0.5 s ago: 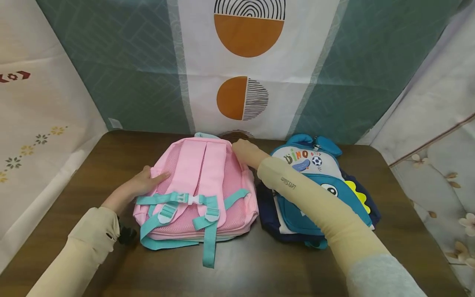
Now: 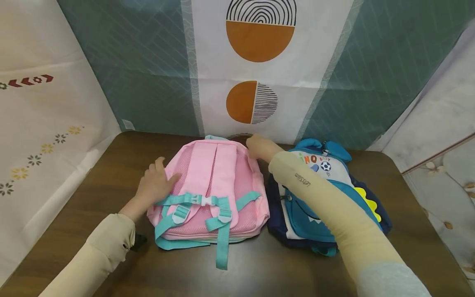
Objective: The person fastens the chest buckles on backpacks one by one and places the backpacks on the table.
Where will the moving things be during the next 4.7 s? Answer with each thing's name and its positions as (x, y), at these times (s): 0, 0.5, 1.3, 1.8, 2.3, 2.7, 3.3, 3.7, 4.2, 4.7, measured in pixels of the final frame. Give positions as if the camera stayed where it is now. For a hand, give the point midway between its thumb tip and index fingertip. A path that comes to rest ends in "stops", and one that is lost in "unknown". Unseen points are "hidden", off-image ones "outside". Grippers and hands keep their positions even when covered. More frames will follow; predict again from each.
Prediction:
left hand: (171, 168) (196, 197) (206, 206) (203, 195) (202, 192) (202, 195) (200, 202) (201, 204) (204, 203) (210, 197)
right hand: (248, 155) (229, 178) (211, 205) (215, 202) (213, 201) (212, 202) (213, 204) (214, 205) (212, 202) (213, 199)

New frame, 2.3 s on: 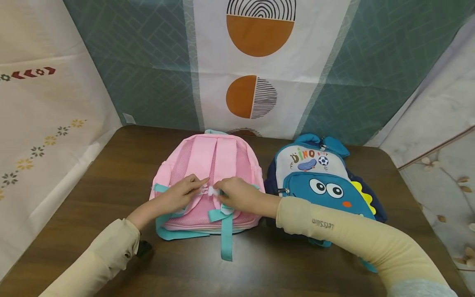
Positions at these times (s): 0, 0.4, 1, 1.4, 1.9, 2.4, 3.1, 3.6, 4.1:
left hand: (202, 185) (202, 187) (200, 195) (201, 196) (203, 195) (210, 190) (263, 170) (280, 161) (280, 157)
right hand: (212, 193) (211, 195) (212, 196) (214, 198) (212, 194) (213, 192) (266, 200) (291, 226) (295, 229)

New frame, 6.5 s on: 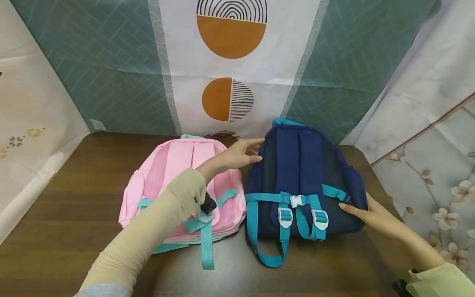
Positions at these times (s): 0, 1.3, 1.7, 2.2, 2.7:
left hand: (262, 151) (290, 200) stops
right hand: (348, 194) (295, 199) (295, 201) (300, 200) unknown

